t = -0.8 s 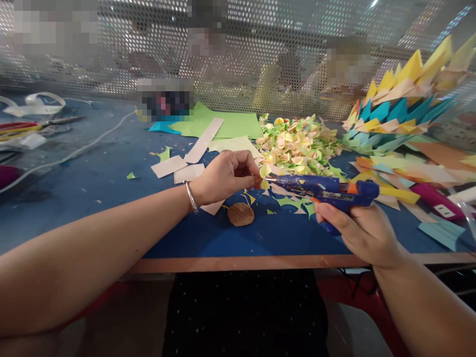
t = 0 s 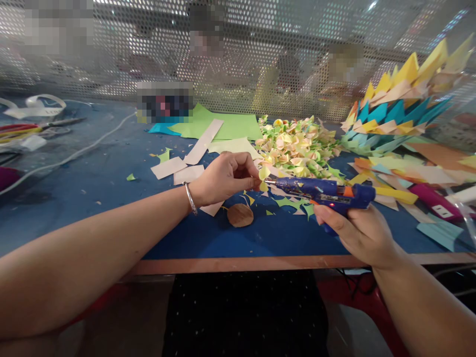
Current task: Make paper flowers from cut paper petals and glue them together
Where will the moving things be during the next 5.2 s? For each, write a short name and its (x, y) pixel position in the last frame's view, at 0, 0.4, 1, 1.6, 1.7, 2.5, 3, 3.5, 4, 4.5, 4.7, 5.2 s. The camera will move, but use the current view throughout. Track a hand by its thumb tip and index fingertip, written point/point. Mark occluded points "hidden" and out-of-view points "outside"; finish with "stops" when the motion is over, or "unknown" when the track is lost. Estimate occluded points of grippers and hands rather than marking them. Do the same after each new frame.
blue hot glue gun: (326, 192) (327, 193) (326, 191) (325, 195) (328, 195) (326, 195) (364, 177) (358, 171) (349, 178) stops
small yellow paper flower: (263, 178) (263, 180) (264, 182) (262, 180) (261, 179) (265, 184) (253, 158) (249, 154) (250, 156) (242, 145) stops
left hand: (259, 186)/(254, 180) (259, 188)/(254, 181) (259, 190)/(255, 183) (251, 186)/(253, 185) (250, 185)/(252, 183) (259, 191)/(256, 186) (248, 164)/(246, 161) (242, 158)/(241, 155) (245, 159)/(243, 157) (235, 150)/(234, 147) stops
right hand: (316, 211)/(324, 229) (317, 209)/(325, 229) (317, 209)/(325, 229) (315, 211)/(321, 230) (318, 211)/(324, 230) (319, 211)/(329, 232) (351, 191)/(358, 213) (352, 176)/(361, 174) (295, 185)/(294, 186) (249, 189)/(247, 189) (249, 190)/(245, 190) (254, 186)/(254, 189)

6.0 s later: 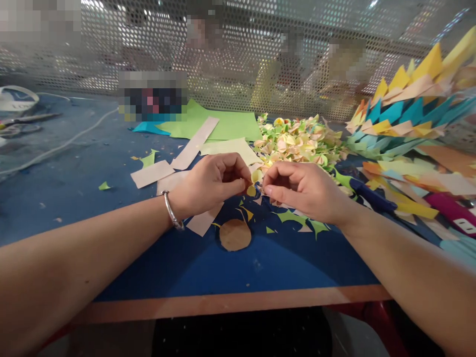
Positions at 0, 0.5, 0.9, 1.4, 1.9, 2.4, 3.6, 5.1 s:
left hand: (247, 188)/(248, 185) (250, 188)/(251, 189) (251, 190)/(251, 190) (256, 184)/(251, 184) (255, 187)/(252, 185) (255, 181)/(250, 183) (252, 178)/(247, 179) (247, 180)/(247, 183)
right hand: (264, 192)/(268, 195) (264, 195)/(270, 197) (262, 194)/(267, 197) (262, 186)/(264, 183) (263, 187)/(266, 183) (262, 185)/(265, 179) (264, 180)/(263, 175) (262, 180)/(262, 178)

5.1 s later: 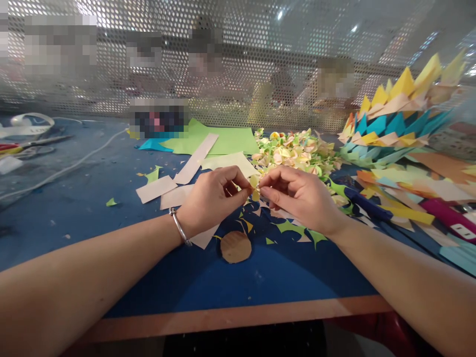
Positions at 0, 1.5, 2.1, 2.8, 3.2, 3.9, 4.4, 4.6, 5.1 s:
small yellow paper flower: (254, 188) (294, 156) hidden hidden hidden hidden hidden hidden hidden
pale yellow paper sheet: (229, 162) (229, 162) (229, 162) (229, 162) (229, 162) (232, 168) (232, 126) (241, 128) (253, 142)
left hand: (246, 193)/(246, 195) (219, 162)/(219, 162) (224, 171)/(221, 165) (224, 179)/(227, 172) (226, 184)/(230, 174) (226, 169)/(218, 162) (217, 127)/(213, 126) (220, 132)/(216, 129) (242, 142)/(245, 141)
right hand: (259, 192)/(260, 190) (293, 153)/(296, 156) (273, 176)/(274, 176) (260, 201)/(258, 200) (264, 203)/(261, 202) (268, 207)/(263, 206) (264, 205)/(263, 204) (257, 185)/(262, 188) (264, 175)/(270, 182)

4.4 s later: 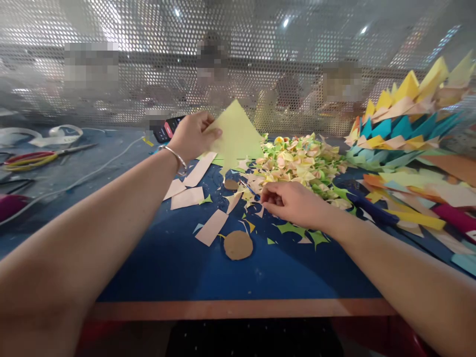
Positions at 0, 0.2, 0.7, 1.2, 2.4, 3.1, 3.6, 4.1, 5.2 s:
pale yellow paper sheet: (235, 134) (242, 136) (253, 148) (252, 148) (212, 131) (239, 148) stops
small cardboard circle template: (231, 184) (231, 184) (231, 184) hidden (236, 174) (246, 178) (249, 180) stops
left hand: (222, 134)/(219, 133) (225, 138)/(221, 136) (244, 148)/(247, 147) (262, 170)/(257, 178) (215, 148)/(217, 151) (242, 168)/(248, 172) (246, 170)/(250, 176) (247, 175)/(253, 178) (246, 171)/(257, 172)
right hand: (266, 206)/(265, 206) (259, 187)/(263, 190) (264, 178)/(270, 184) (257, 181)/(267, 189) (234, 180)/(239, 171) (251, 187)/(247, 174) stops

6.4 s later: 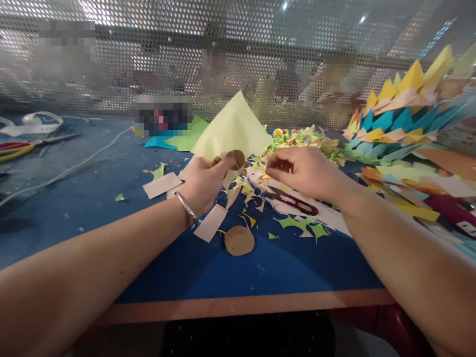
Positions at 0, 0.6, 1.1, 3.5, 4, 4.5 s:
pale yellow paper sheet: (234, 131) (236, 133) (243, 125) (227, 132) (235, 132) (237, 127)
small cardboard circle template: (236, 160) (239, 161) (248, 156) (239, 155) (247, 160) (247, 158)
dark red thread snips: (294, 202) (295, 204) (270, 181) (258, 160) (260, 159) (259, 155)
left hand: (235, 160)/(229, 170) (241, 162)/(230, 176) (253, 158)/(254, 167) (239, 159)/(236, 158) (247, 162)/(247, 156) (248, 163)/(245, 154)
right hand: (268, 171)/(270, 173) (287, 199)/(295, 200) (274, 176)/(281, 180) (256, 160)/(269, 183) (259, 155)/(270, 183) (260, 156)/(272, 183)

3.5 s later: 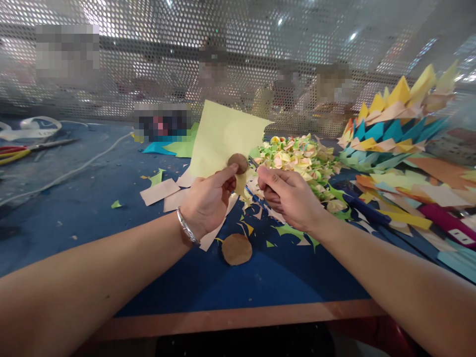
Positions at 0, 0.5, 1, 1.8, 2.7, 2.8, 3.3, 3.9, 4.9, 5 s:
pale yellow paper sheet: (226, 141) (234, 142) (236, 137) (244, 131) (250, 135) (249, 136) (249, 138) (249, 137) (260, 149) (259, 149)
small cardboard circle template: (237, 164) (245, 168) (246, 166) (243, 167) (241, 168) (240, 169) (240, 170) (235, 166) (246, 175) (246, 175)
left hand: (237, 167)/(235, 167) (245, 171)/(245, 164) (246, 172)/(243, 163) (247, 167)/(243, 166) (246, 170)/(247, 176) (246, 170)/(246, 177) (246, 168)/(242, 179) (241, 166)/(240, 171) (249, 174)/(246, 183) (249, 175)/(247, 183)

